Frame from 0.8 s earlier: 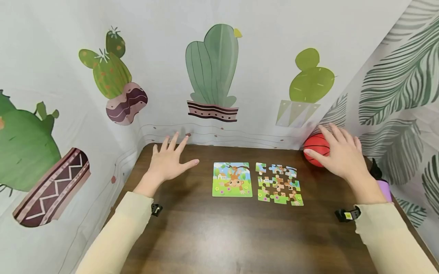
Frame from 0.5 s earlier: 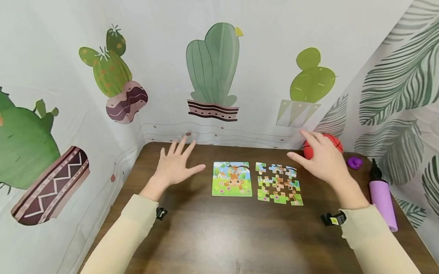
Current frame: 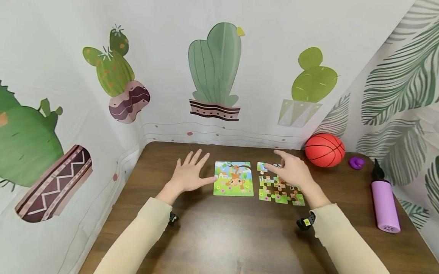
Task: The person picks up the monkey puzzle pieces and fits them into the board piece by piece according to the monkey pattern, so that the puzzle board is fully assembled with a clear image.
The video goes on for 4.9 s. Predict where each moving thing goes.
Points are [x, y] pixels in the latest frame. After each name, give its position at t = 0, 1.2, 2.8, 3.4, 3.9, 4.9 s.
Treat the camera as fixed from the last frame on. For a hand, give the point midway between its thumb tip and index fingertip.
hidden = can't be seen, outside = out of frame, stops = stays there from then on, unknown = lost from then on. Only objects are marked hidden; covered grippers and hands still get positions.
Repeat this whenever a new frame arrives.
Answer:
blue corner puzzle piece with leaves: [262, 167] [261, 167] [262, 166] [261, 165] [259, 164] [233, 167]
right hand: [271, 159] [265, 168] [264, 166] [264, 165] [263, 163] [238, 166]

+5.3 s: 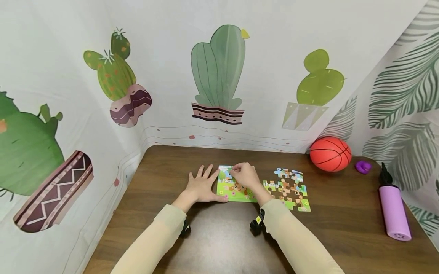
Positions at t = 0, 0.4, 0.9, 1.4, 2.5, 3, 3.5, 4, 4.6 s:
right hand: [231, 171] [230, 170] [234, 169] [256, 171] [283, 173] stops

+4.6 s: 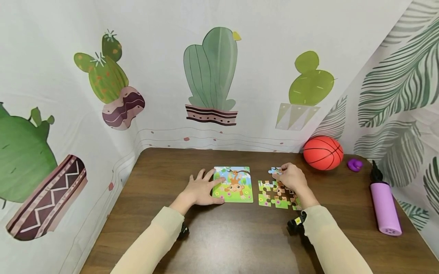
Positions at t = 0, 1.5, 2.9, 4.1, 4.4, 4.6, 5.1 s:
blue edge puzzle piece with branch and monkey tail: [275, 171] [270, 170] [256, 167] [232, 172] stops
right hand: [279, 172] [278, 172] [262, 167] [236, 170] [236, 169] [236, 169] [240, 171]

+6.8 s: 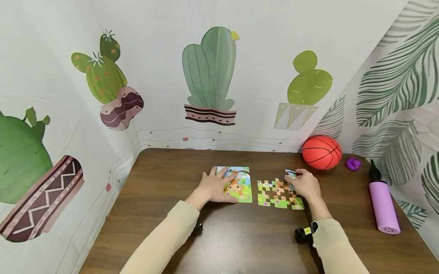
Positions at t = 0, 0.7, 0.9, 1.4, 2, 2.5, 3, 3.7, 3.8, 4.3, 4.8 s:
blue corner puzzle piece with curved branch: [291, 174] [290, 175] [290, 174] [288, 173] [277, 169] [254, 173] [243, 172] stops
right hand: [293, 175] [293, 175] [293, 175] [293, 172] [283, 167] [260, 170] [248, 171] [246, 171] [246, 171] [248, 172] [261, 171]

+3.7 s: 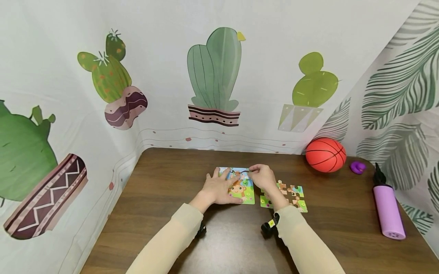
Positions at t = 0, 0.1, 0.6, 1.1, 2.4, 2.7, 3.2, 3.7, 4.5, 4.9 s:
right hand: [249, 172] [249, 172] [251, 173] [265, 173] [268, 189] stops

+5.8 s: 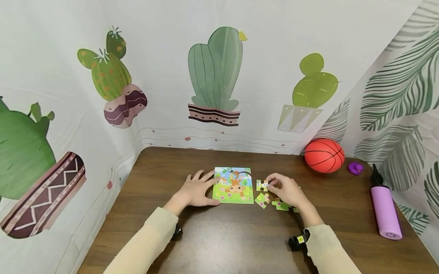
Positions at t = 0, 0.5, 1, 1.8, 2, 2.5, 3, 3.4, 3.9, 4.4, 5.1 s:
green edge puzzle piece with house: [263, 186] [248, 182] [230, 183] [223, 183] stops
right hand: [268, 185] [253, 182] [237, 183] [228, 184] [228, 183] [228, 183] [230, 184] [230, 184] [230, 184] [231, 184] [266, 177]

